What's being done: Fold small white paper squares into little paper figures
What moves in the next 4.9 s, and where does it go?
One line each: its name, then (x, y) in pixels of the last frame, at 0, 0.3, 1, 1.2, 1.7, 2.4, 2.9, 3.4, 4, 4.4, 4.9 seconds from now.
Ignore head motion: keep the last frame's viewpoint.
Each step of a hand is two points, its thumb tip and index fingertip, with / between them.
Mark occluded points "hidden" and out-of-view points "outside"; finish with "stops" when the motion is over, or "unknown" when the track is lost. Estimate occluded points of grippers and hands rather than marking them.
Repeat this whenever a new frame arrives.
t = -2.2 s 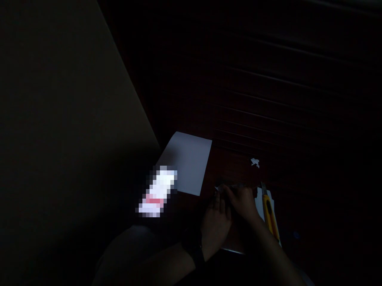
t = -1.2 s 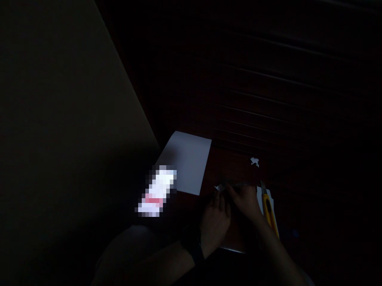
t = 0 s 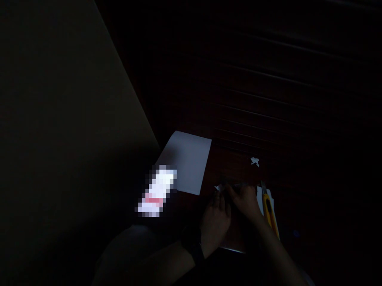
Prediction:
small folded white paper figure: (218, 188) (218, 188) (218, 188) (218, 188) (220, 188) (222, 191) (222, 191) (223, 189) (240, 173) (249, 169) (254, 168)
dark pen: (238, 185) (238, 185) (238, 185) (238, 185) (240, 182) (239, 195) (240, 198) (240, 203) stops
left hand: (228, 213)/(229, 199) (229, 213)/(229, 199) (228, 213)/(229, 199) (228, 213)/(229, 198) (229, 214)/(229, 198) (213, 192)/(207, 199) (212, 203)/(207, 204) (218, 224)/(213, 225) stops
right hand: (229, 185)/(228, 189) (229, 185)/(228, 189) (229, 185)/(227, 188) (230, 185)/(227, 188) (237, 183)/(233, 177) (244, 198)/(234, 185) (242, 205)/(238, 194) (225, 194)/(228, 196) (241, 177)/(243, 179) (257, 174)/(255, 169) (260, 173)/(258, 166)

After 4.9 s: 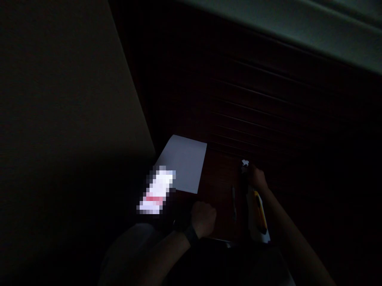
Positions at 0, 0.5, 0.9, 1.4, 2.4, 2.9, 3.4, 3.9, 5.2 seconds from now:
white paper sheet: (183, 163) (183, 163) (183, 163) (182, 162) (183, 162) (184, 162) (187, 162) (184, 163) (170, 157)
left hand: (213, 220)/(210, 222) (212, 212)/(207, 213) (173, 195)/(166, 196) (164, 206)/(149, 195) (162, 205)/(153, 195) (161, 205)/(153, 195) (188, 215)/(193, 204) (188, 212)/(192, 197) (181, 159)/(185, 160)
right hand: (250, 173)/(248, 167) (233, 175)/(232, 170) (200, 177)/(201, 177) (193, 174)/(203, 172) unknown

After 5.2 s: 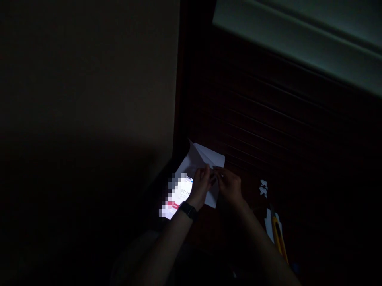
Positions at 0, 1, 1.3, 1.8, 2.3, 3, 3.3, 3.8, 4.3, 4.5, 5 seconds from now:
white paper sheet: (197, 165) (199, 165) (199, 164) (210, 158) (213, 162) (244, 157) (276, 180) (268, 230) (252, 208) (257, 206) (259, 209)
left hand: (211, 169)/(213, 171) (215, 171)/(218, 171) (215, 171)/(215, 178) (219, 171)/(220, 177) (233, 211)/(227, 212) (218, 204)/(215, 206) (215, 185)/(217, 184) (249, 221)/(245, 217) (240, 192)/(237, 191) (246, 191)/(245, 187) (242, 188)/(243, 186)
right hand: (218, 175)/(214, 170) (222, 173)/(221, 170) (230, 169)/(227, 161) (225, 172)/(223, 165) (234, 162)/(231, 166) (275, 160)/(272, 167) (307, 195)/(298, 197) (310, 217)/(296, 209) (275, 209)/(267, 198) (277, 209)/(270, 197) (280, 209)/(273, 197)

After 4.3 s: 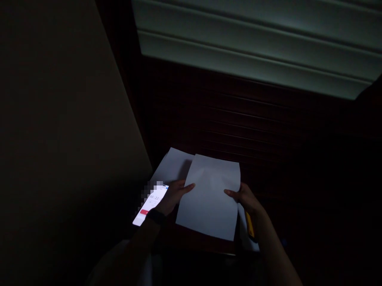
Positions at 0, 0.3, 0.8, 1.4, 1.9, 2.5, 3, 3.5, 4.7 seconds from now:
white paper sheet: (210, 195) (213, 193) (216, 194) (214, 182) (203, 190) (205, 210) (205, 211) stops
left hand: (194, 184)/(197, 184) (198, 182)/(202, 179) (197, 181)/(202, 179) (186, 162)/(195, 165) (188, 171)/(186, 168) (201, 183)/(202, 178) (200, 180)/(199, 175) stops
right hand: (229, 191)/(226, 184) (231, 190)/(229, 183) (234, 190)/(231, 181) (234, 184)/(232, 179) (230, 208)/(220, 184) (215, 185)/(221, 173) (219, 184)/(221, 181) stops

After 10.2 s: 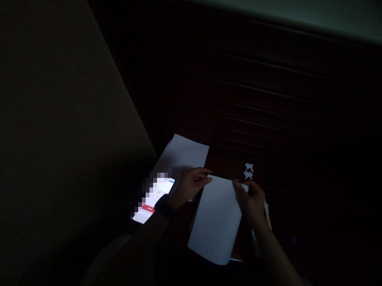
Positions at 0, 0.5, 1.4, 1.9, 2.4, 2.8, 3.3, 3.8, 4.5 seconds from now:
white paper sheet: (217, 218) (217, 220) (215, 218) (216, 219) (214, 222) (214, 217) (213, 214) (216, 208) (219, 201)
left hand: (212, 179)/(212, 173) (211, 179)/(212, 175) (211, 176)/(211, 171) (211, 179)/(212, 173) (210, 176)/(210, 173) (208, 175)/(209, 172) (206, 173)/(207, 169) (206, 171)/(207, 165) (212, 176)/(215, 165)

